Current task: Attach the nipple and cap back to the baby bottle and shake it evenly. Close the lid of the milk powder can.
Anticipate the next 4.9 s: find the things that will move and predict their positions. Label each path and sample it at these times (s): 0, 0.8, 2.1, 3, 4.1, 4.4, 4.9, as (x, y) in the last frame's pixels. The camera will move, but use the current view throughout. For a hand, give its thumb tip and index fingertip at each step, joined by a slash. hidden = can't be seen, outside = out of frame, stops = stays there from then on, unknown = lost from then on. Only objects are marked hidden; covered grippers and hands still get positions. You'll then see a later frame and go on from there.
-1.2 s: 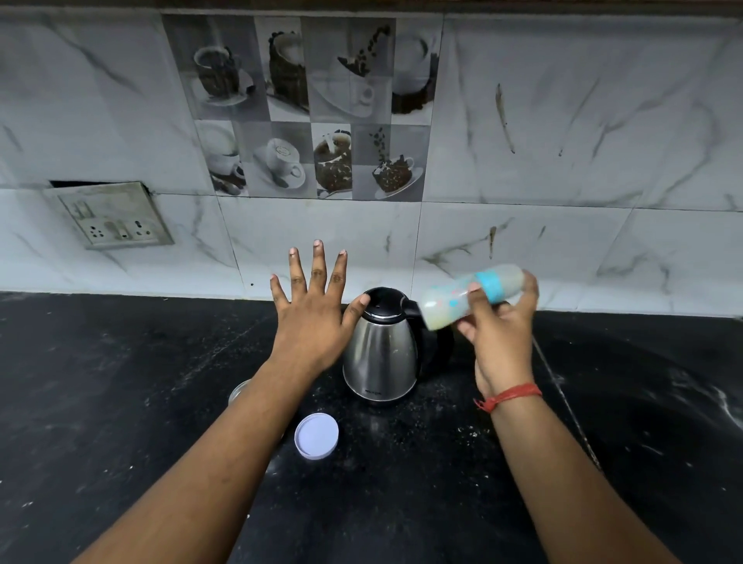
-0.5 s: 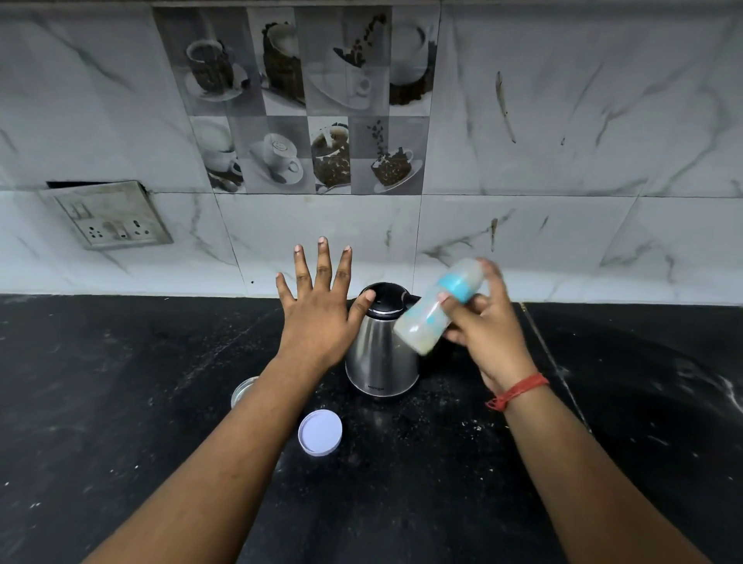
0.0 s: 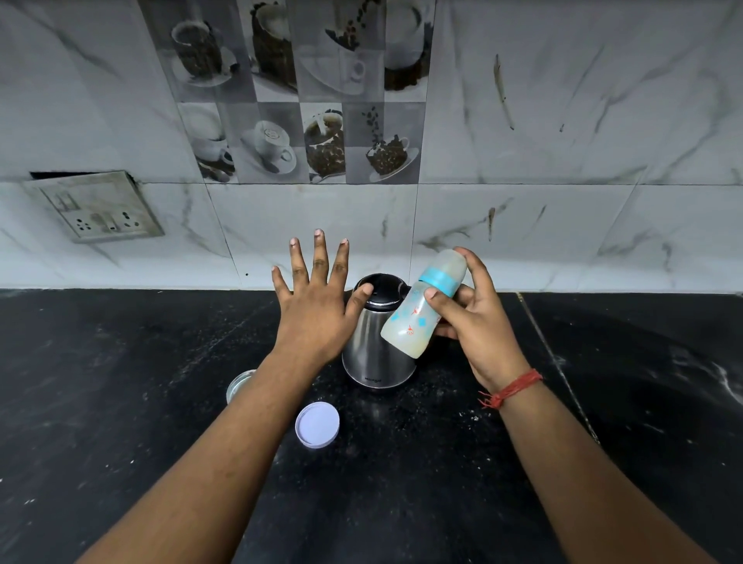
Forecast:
baby bottle with blue collar: (425, 302) (431, 380) (416, 399) stops
round lavender lid: (317, 424) hidden hidden (298, 424) (351, 362) stops
clear milk powder jar: (240, 386) (240, 386) (240, 386) (242, 403) (324, 384) (338, 384) (332, 378)
left hand: (367, 283)/(342, 238) (392, 373)/(375, 329) (362, 382)/(346, 339) (264, 427)/(222, 377) (355, 409)/(329, 356) (363, 403)/(348, 349) (363, 400)/(350, 339)
right hand: (426, 293)/(450, 252) (420, 388)/(454, 337) (379, 381)/(387, 345) (300, 442)/(301, 404) (345, 383)/(371, 370) (345, 391)/(361, 361) (348, 391)/(336, 333)

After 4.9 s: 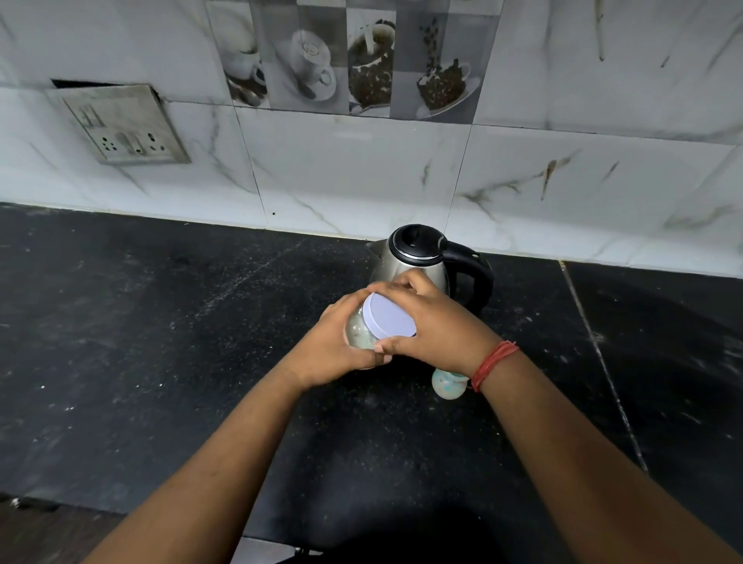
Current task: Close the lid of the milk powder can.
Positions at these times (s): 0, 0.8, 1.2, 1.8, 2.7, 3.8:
round lavender lid: (389, 317) (388, 318) (392, 326) (399, 319) (385, 311) (332, 334)
clear milk powder jar: (365, 331) (362, 335) (363, 342) (370, 340) (356, 328) (330, 355)
left hand: (391, 357)/(382, 293) (387, 362)/(379, 295) (386, 366)/(384, 298) (391, 363)/(391, 298) (387, 352)/(380, 288) (344, 371)/(324, 321)
right hand: (377, 346)/(369, 285) (367, 342)/(387, 289) (379, 350)/(373, 287) (386, 348)/(383, 282) (367, 337)/(370, 279) (340, 362)/(345, 320)

